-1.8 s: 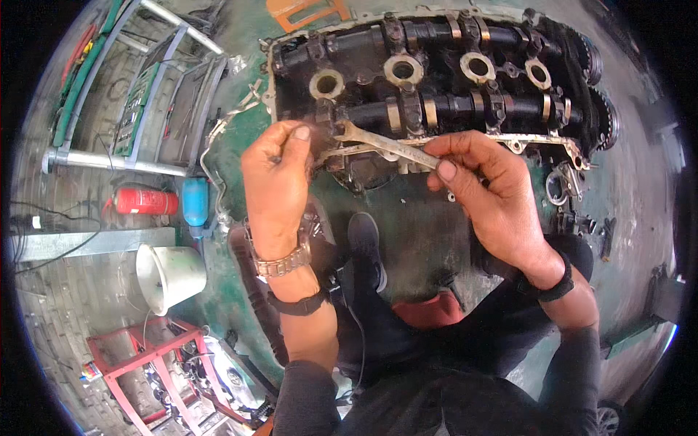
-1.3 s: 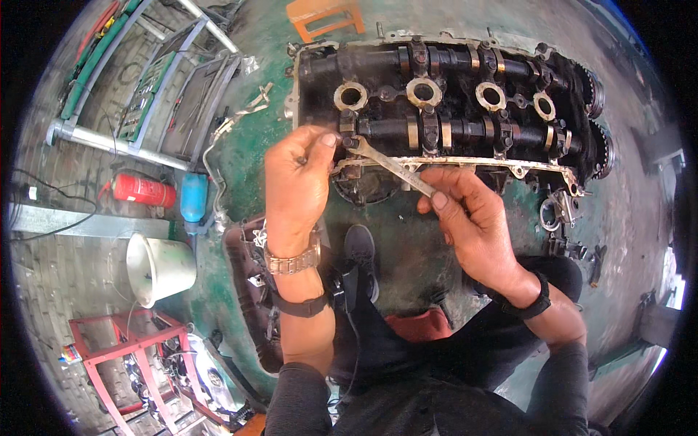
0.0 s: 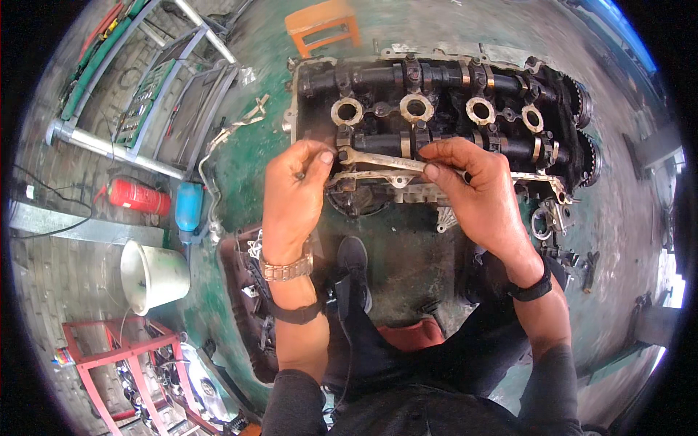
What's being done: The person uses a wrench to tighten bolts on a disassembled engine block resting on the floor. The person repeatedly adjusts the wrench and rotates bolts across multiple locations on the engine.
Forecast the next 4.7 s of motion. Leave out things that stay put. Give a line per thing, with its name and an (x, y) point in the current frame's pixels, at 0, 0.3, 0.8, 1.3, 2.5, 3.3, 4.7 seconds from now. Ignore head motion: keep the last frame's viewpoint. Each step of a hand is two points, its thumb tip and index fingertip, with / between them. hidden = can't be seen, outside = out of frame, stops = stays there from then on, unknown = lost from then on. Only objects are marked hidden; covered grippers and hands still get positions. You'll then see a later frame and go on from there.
silver combination wrench: (398, 162) (402, 159) (398, 179) (373, 205) (416, 148) (453, 126) (393, 166)
left hand: (330, 155)/(332, 157) (329, 156)/(334, 157) (330, 154)/(334, 158) (330, 153)/(335, 158) (336, 159)/(336, 154) (336, 163)/(327, 157) (331, 147)/(331, 135)
right hand: (435, 169)/(428, 155) (439, 163)/(432, 149) (431, 196)/(423, 180) (385, 240)/(382, 210) (448, 166)/(440, 150) (480, 152)/(473, 133) (407, 189)/(399, 169)

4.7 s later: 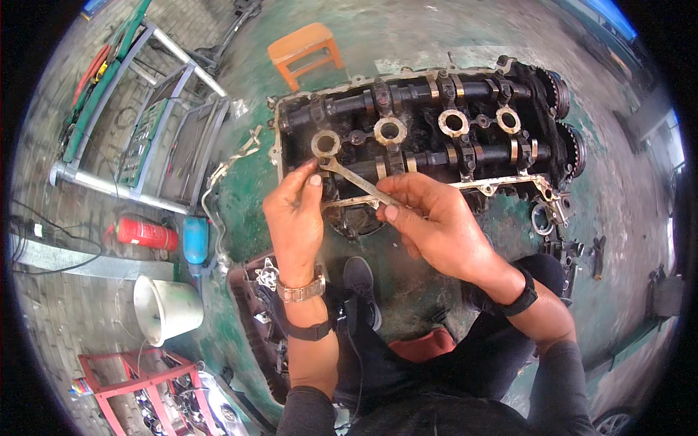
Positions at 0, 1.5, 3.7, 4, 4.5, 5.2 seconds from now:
silver combination wrench: (373, 191) (388, 161) (374, 161) (371, 141) (388, 159) (374, 179)
right hand: (388, 211)/(380, 192) (418, 159)/(412, 146) (414, 170)/(403, 155) (404, 135)/(397, 125) (418, 167)/(417, 154) (406, 202)/(400, 184)

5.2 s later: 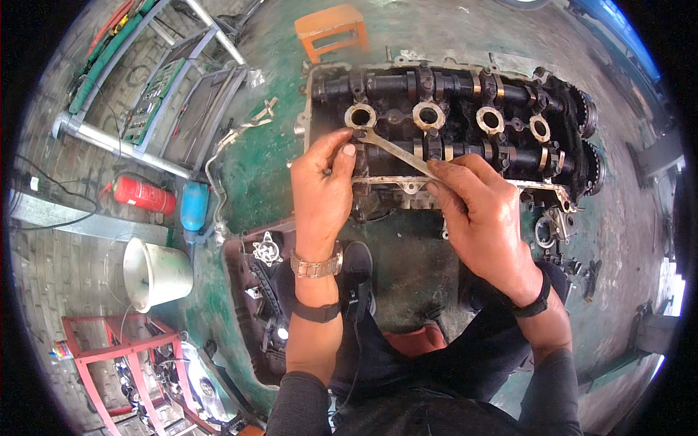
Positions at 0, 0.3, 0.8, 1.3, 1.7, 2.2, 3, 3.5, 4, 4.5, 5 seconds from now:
silver combination wrench: (410, 160) (408, 163) (401, 168) (393, 173) (410, 137) (418, 135) (397, 173) (398, 175) (398, 175) (399, 175) (406, 165)
right hand: (439, 188)/(436, 169) (433, 189)/(430, 169) (425, 201)/(420, 181) (414, 211)/(410, 189) (445, 150)/(441, 140) (452, 152)/(449, 138) (419, 208)/(412, 188) (417, 214)/(409, 194) (417, 212)/(409, 192) (423, 212)/(410, 193) (434, 190)/(425, 180)

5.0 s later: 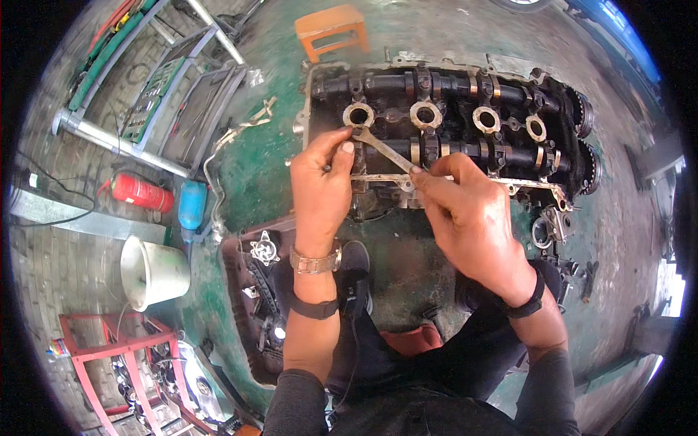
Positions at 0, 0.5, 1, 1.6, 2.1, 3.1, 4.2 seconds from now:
silver combination wrench: (404, 163) (410, 128) (401, 111) (385, 94) (398, 112) (419, 156) (418, 139)
dark camshaft cap bolt: (357, 131) (353, 131) (342, 132) (344, 137) (357, 133) (378, 144) (376, 138)
left hand: (352, 143)/(352, 129) (345, 146)/(348, 139) (338, 147)/(340, 136) (342, 149)/(340, 137) (351, 146)/(351, 136) (351, 141)/(364, 136) (351, 136)/(363, 132)
right hand: (431, 188)/(422, 177) (447, 137)/(438, 126) (439, 113)/(428, 99) (420, 81)/(407, 64) (444, 101)/(439, 89) (454, 176)/(448, 152) (457, 151)/(449, 129)

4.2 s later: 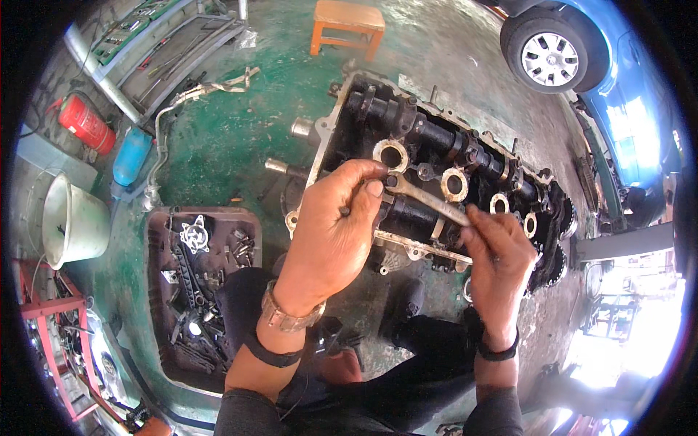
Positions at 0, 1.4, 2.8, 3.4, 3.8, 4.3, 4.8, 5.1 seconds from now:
silver combination wrench: (436, 204) (430, 219) (444, 205) (419, 231) (453, 194) (440, 212) (422, 229) (418, 227)
right hand: (470, 232)/(473, 209) (453, 262)/(459, 241) (477, 234)/(478, 217) (427, 279)/(441, 251) (479, 225)/(482, 207) (469, 245)/(472, 228) (436, 272)/(445, 250) (430, 275)/(437, 249)

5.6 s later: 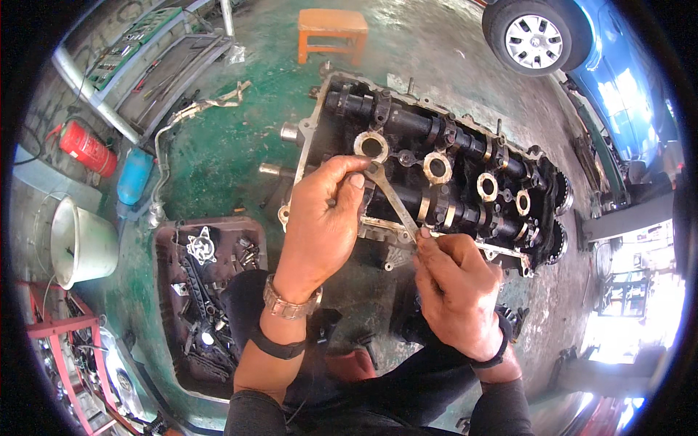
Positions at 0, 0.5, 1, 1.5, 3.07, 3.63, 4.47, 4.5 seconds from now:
silver combination wrench: (402, 214) (421, 185) (425, 170) (426, 152) (316, 226) (492, 215) (421, 231) (421, 231)
left hand: (363, 174)/(371, 167) (361, 174)/(366, 168) (365, 174)/(368, 157) (368, 173)/(373, 162) (288, 151)/(308, 146) (358, 168)/(370, 163) (352, 191)/(359, 173) (353, 191)/(360, 173)
right hand: (419, 262)/(421, 234) (457, 210)/(457, 189) (461, 179)/(467, 152) (459, 152)/(469, 125) (362, 237)/(318, 233) (523, 234)/(543, 232) (451, 246)/(450, 239) (450, 247)/(445, 239)

